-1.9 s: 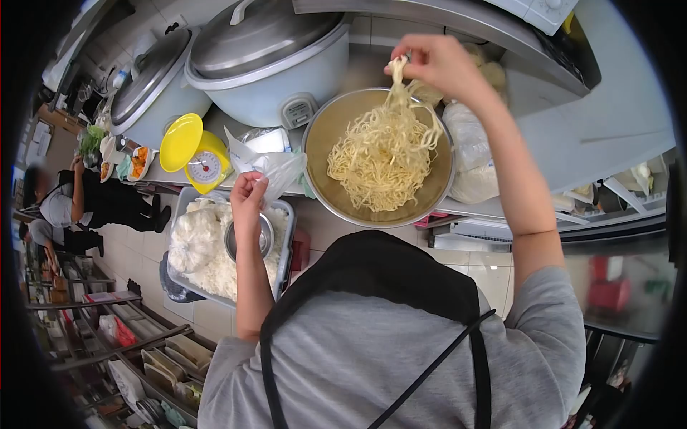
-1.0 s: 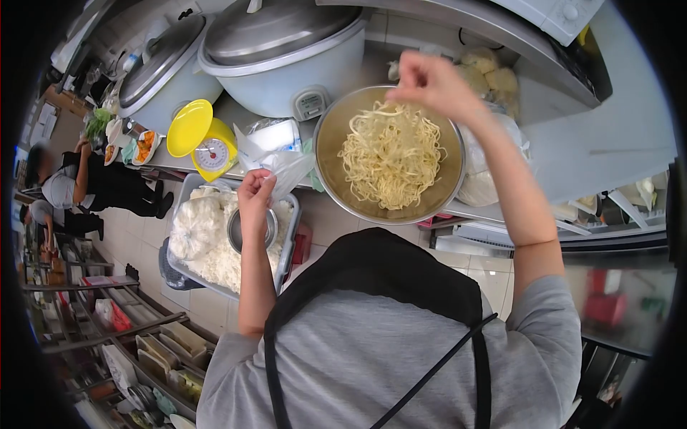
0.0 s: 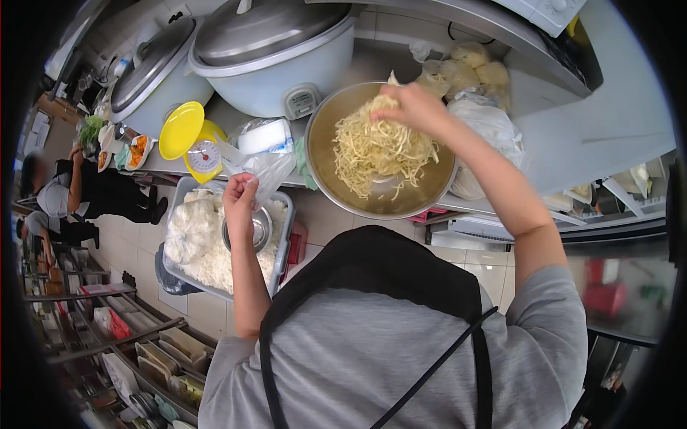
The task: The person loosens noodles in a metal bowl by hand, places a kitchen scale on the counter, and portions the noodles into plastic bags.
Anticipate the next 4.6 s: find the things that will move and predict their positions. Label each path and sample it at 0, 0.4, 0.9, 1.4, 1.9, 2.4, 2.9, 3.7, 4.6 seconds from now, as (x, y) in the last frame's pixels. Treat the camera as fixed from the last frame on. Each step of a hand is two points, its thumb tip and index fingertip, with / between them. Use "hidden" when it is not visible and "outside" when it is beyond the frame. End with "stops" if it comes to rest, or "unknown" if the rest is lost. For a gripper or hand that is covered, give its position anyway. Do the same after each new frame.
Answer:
yellow noodles: (383, 144) (387, 120) (379, 155) (384, 147) (381, 153) (386, 146) (385, 150) (385, 155) (385, 148)
clear plastic bag: (260, 168) (267, 160) (268, 159) (265, 163) (269, 157) (266, 164) (267, 162) (273, 158) (264, 162)
left hand: (255, 178)/(252, 177) (262, 169)/(258, 167) (263, 170)/(260, 168) (258, 174)/(255, 173) (265, 168)/(262, 166) (261, 175)/(257, 173) (262, 172)/(259, 171) (266, 168)/(263, 167) (257, 173)/(254, 172)
right hand: (378, 118)/(382, 96) (404, 48)/(395, 31) (390, 112)/(380, 101) (359, 177)/(348, 168) (391, 137)/(382, 128) (412, 88)/(408, 72) (393, 102)/(379, 87) (390, 155)/(384, 143) (415, 84)/(407, 77)

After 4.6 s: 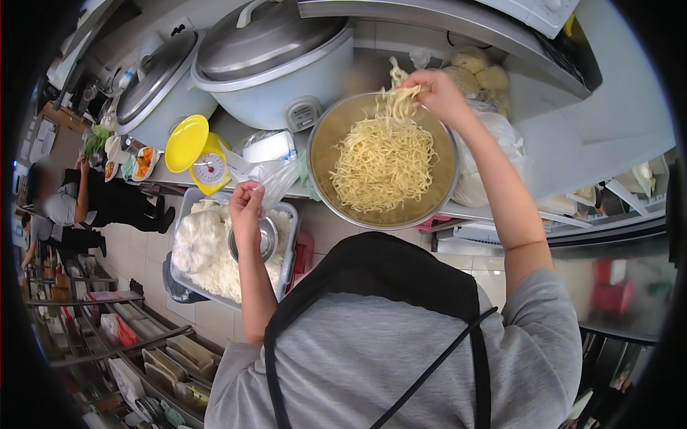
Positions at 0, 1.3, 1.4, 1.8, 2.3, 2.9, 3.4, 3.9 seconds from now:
clear plastic bag: (267, 176) (272, 176) (272, 177) (266, 181) (268, 180) (269, 172) (288, 169) (323, 168)
left hand: (260, 187)/(258, 185) (266, 187)/(263, 186) (265, 188)/(261, 188) (260, 192)/(258, 191) (261, 190)/(258, 189) (269, 185)/(265, 182) (345, 177)/(344, 175) (370, 157)/(372, 157)
right hand: (413, 94)/(404, 88) (400, 141)/(386, 136) (390, 158)/(377, 153) (407, 74)/(396, 65) (421, 107)/(406, 104) (393, 189)/(396, 181) (369, 143)/(370, 147) (372, 182)/(387, 175)

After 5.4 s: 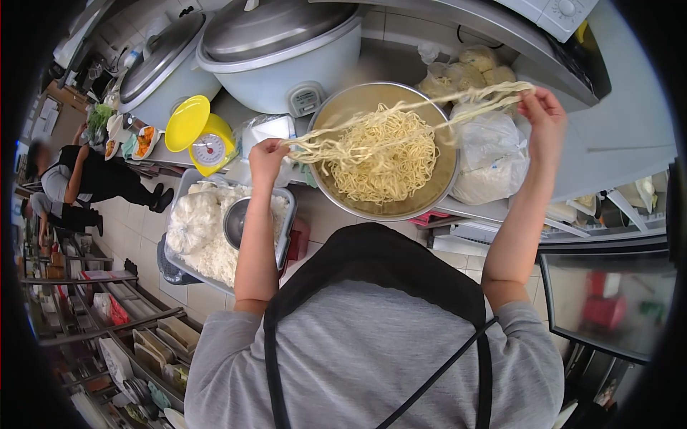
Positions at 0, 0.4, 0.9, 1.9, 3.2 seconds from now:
clear plastic bag: (266, 152) (271, 149) (264, 113) (220, 159) (341, 170)
left hand: (285, 148)/(283, 143) (305, 120)/(304, 115) (258, 142)/(267, 108) (208, 179)/(211, 171) (369, 155)/(368, 152)
right hand: (525, 90)/(523, 87) (566, 54)/(561, 49) (378, 160)/(371, 147) (400, 117)/(391, 107) (380, 143)/(381, 141)

